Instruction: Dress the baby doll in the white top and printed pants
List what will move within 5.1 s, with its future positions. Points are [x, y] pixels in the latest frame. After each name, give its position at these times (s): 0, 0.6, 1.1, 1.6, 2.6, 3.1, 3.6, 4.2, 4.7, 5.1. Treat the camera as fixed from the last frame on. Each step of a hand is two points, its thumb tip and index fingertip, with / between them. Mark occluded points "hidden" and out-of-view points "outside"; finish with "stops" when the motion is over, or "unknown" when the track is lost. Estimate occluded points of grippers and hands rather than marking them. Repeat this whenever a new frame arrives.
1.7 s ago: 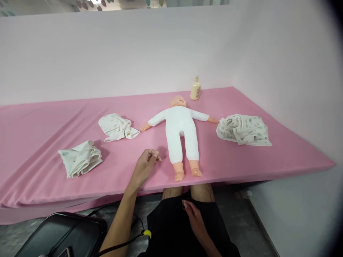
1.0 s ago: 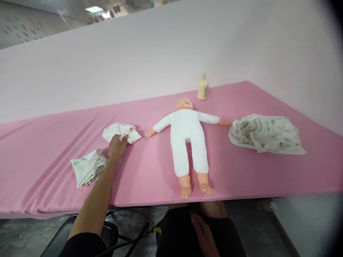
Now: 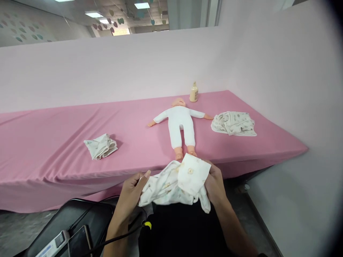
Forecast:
white baby top with small prints: [176, 186] [192, 192] [164, 197] [150, 217] [161, 196] [134, 206] [135, 226] [137, 196] [155, 175] [165, 166]
left hand: [150, 174]/[144, 187] [151, 195]/[145, 197] [158, 183]/[155, 193] [157, 183]/[154, 192] [138, 165]/[136, 170] [144, 171]/[137, 178] [144, 178]/[137, 182] [112, 172]/[105, 170] [141, 125]/[133, 128] [150, 139]/[148, 140]

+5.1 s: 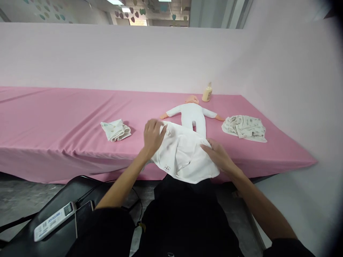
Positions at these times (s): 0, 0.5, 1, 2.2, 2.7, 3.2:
white baby top with small prints: [182, 153] [177, 152] [182, 230] [156, 158] [160, 143] [153, 128]
left hand: [166, 128]/[163, 129] [165, 157]/[162, 168] [171, 227]/[167, 225] [114, 152]/[123, 141] [117, 122]/[117, 126] [128, 106]/[126, 112]
right hand: [202, 144]/[201, 146] [201, 151]/[201, 140] [180, 216]/[152, 187] [213, 149]/[213, 149] [191, 124]/[196, 129] [177, 108]/[181, 111]

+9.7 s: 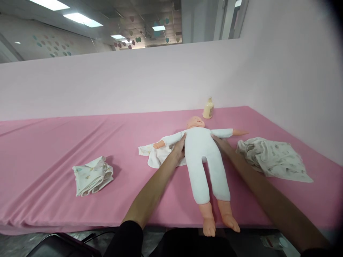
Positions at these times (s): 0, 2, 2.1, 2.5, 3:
white baby top with small prints: [163, 156] [174, 149] [172, 147] [175, 151] [179, 146]
left hand: [187, 133]/[192, 138] [176, 127]/[172, 130] [175, 129]/[170, 130] [177, 137]/[174, 135] [188, 126]/[186, 126]
right hand: [211, 134]/[210, 136] [173, 142]/[171, 143] [177, 140]/[175, 141] [187, 140]/[187, 135] [188, 140]/[184, 136]

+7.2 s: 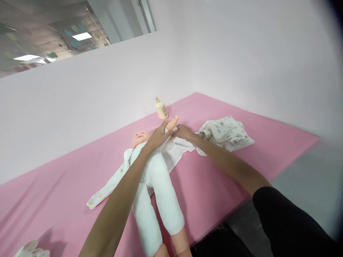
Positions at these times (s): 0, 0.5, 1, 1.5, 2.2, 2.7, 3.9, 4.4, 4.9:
white baby top with small prints: [176, 148] [176, 147] [176, 148] [178, 144] [175, 147] [172, 151] [153, 165] [149, 164] [149, 169]
baby doll: [149, 170] [149, 170] [149, 171] [150, 170] [151, 169] [151, 168] [135, 188] stops
left hand: [175, 129]/[173, 124] [173, 126]/[170, 126] [172, 128]/[168, 130] [176, 132]/[173, 134] [169, 140]/[168, 137] [161, 144]/[161, 143] [124, 188]/[118, 199] [127, 180]/[125, 176] [137, 164]/[136, 165]
right hand: [172, 136]/[175, 133] [173, 126]/[172, 125] [172, 132]/[172, 130] [178, 124]/[178, 124] [169, 128]/[169, 127] [164, 135]/[164, 136] [150, 156]/[159, 153] [153, 144]/[153, 145] [140, 150]/[141, 151]

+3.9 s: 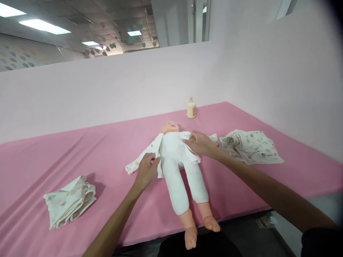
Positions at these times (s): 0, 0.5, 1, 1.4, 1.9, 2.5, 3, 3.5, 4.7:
white baby top with small prints: [185, 148] [178, 148] [178, 152] [177, 152] [180, 153] [178, 152] stops
left hand: [159, 158]/[153, 164] [162, 153]/[157, 151] [173, 144]/[169, 145] [182, 151]/[175, 148] unknown
right hand: [184, 141]/[191, 142] [184, 133]/[184, 135] [174, 135]/[175, 136] [185, 149]/[184, 141] [177, 135]/[183, 136] [178, 132]/[178, 133] [179, 132]/[179, 132] unknown

